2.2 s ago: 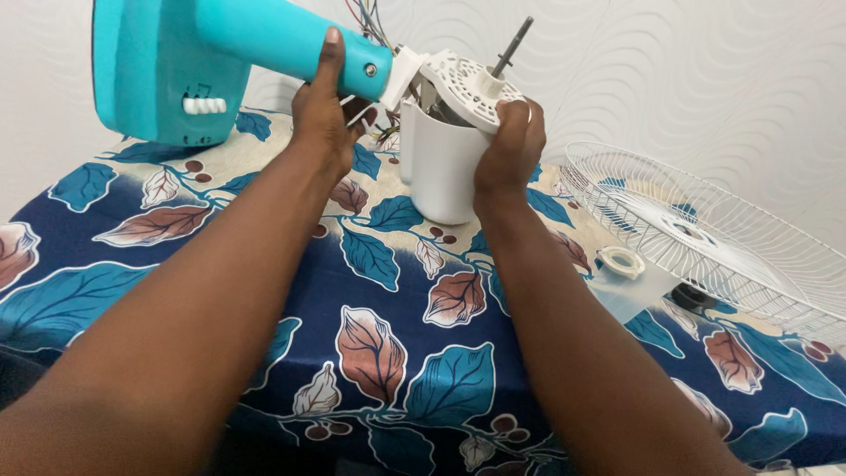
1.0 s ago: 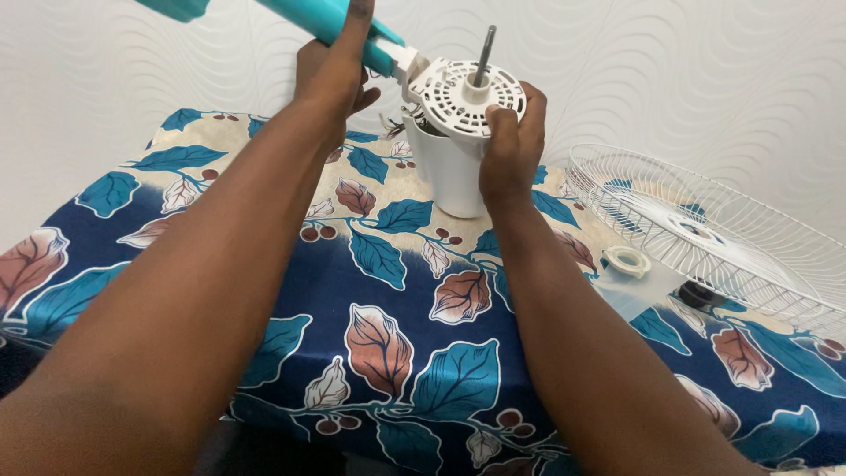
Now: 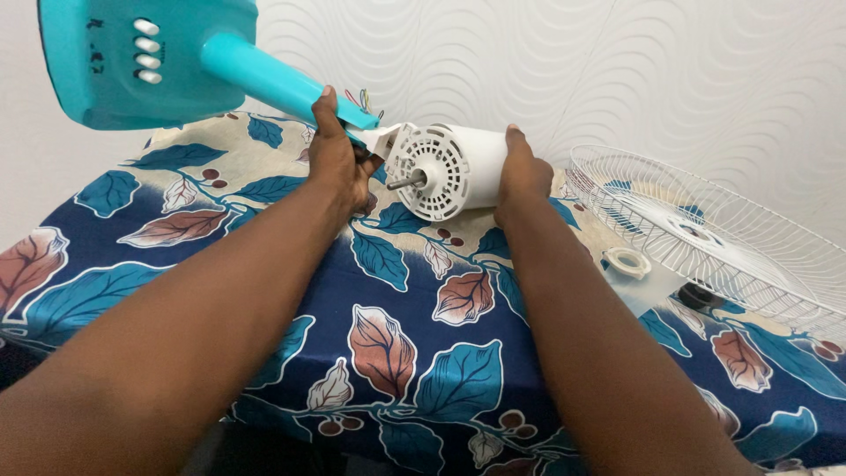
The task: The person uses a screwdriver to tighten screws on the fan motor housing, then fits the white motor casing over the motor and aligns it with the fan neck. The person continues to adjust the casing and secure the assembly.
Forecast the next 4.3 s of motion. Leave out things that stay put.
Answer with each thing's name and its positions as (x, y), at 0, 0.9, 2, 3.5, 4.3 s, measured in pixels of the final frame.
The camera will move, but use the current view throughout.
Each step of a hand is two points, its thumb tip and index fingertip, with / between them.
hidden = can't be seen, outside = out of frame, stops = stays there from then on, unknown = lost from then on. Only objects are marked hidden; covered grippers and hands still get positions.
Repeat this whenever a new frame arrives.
teal table fan body with motor: (258, 74) (268, 78) (277, 70) (298, 69) (293, 69)
white motor casing: (478, 165) (482, 134) (483, 130) (479, 137) (481, 138)
left hand: (324, 89)/(353, 115) (325, 102)/(350, 116) (420, 133)/(387, 119) (438, 158)/(431, 132) (443, 134)/(408, 127)
right hand: (511, 126)/(512, 158) (503, 109)/(545, 114) (509, 120)/(513, 108) (503, 126)/(513, 123) (510, 121)/(520, 132)

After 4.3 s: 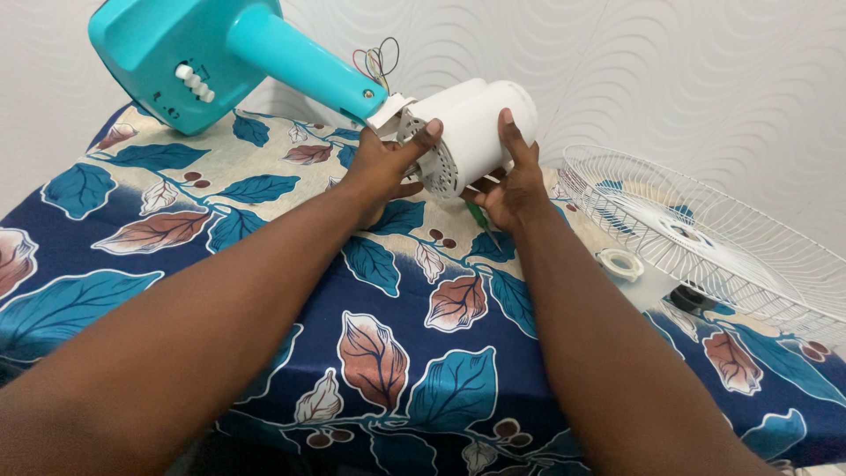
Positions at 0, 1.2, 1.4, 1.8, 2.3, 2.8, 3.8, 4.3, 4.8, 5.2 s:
teal table fan body with motor: (282, 52) (267, 51) (267, 50) (269, 55) (270, 56) (270, 47) (295, 60) stops
white motor casing: (476, 132) (478, 128) (478, 128) (474, 133) (475, 138) (475, 135) (482, 149) (479, 150) stops
left hand: (439, 127)/(401, 118) (415, 118)/(419, 126) (416, 117)/(415, 125) (420, 124)/(416, 130) (416, 126)/(419, 126) (410, 114)/(411, 125) (408, 135)/(411, 143) (425, 148)/(421, 154) (457, 151)/(440, 158) (459, 149)/(440, 159)
right hand: (507, 117)/(513, 128) (518, 115)/(487, 124) (515, 118)/(497, 128) (508, 112)/(506, 114) (498, 123)/(521, 111) (499, 116)/(510, 113) (507, 115)/(467, 148) (499, 118)/(495, 130) (487, 117)/(482, 149) (488, 118)/(480, 148)

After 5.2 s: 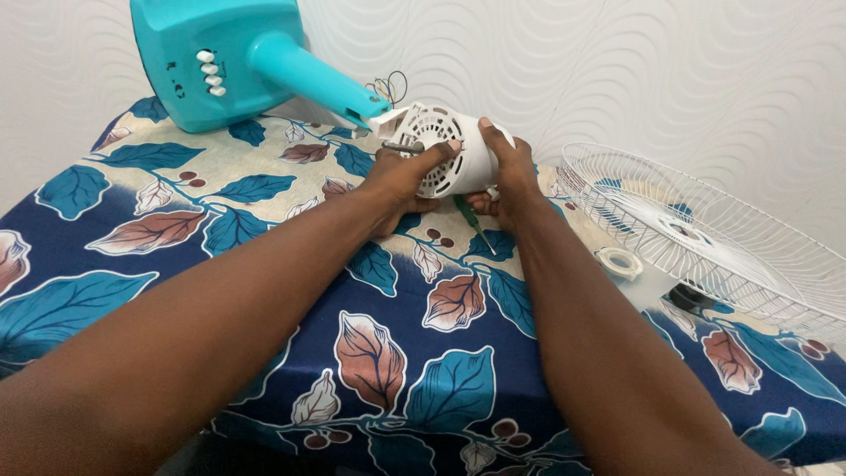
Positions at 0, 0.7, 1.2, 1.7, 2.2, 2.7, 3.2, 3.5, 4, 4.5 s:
left hand: (457, 149)/(438, 159) (428, 168)/(426, 151) (433, 171)/(428, 151) (436, 166)/(431, 153) (439, 172)/(432, 152) (435, 177)/(430, 152) (439, 179)/(428, 151) (422, 153)/(432, 158) (413, 140)/(424, 144) (410, 132)/(417, 136)
right hand: (486, 118)/(479, 147) (501, 116)/(479, 142) (504, 117)/(479, 150) (502, 118)/(473, 155) (503, 119)/(472, 150) (504, 121)/(472, 151) (504, 121)/(473, 150) (509, 122)/(477, 152) (519, 123)/(474, 151) (521, 124)/(475, 146)

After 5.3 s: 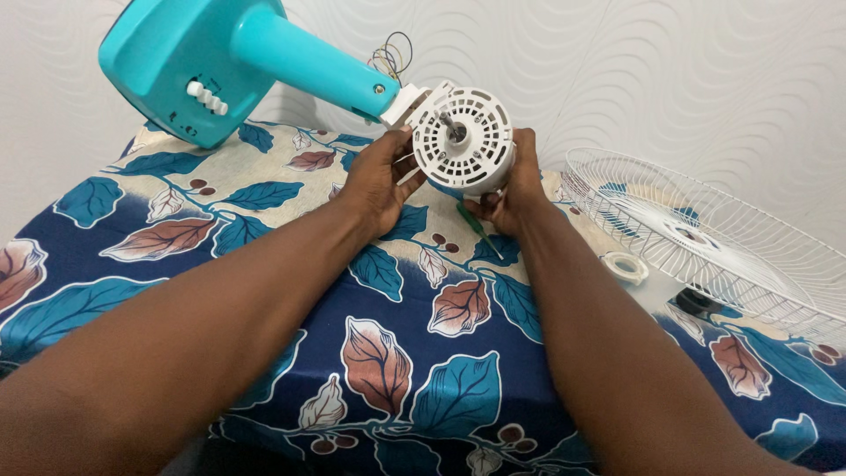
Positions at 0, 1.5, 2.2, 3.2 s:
teal table fan body with motor: (288, 54) (296, 65) (297, 34) (285, 41)
left hand: (408, 127)/(417, 132) (323, 94)/(340, 92) (333, 73)/(358, 70) (349, 79)/(357, 75)
right hand: (516, 130)/(469, 160) (517, 121)/(483, 154) (521, 132)/(496, 172) (532, 127)/(506, 159)

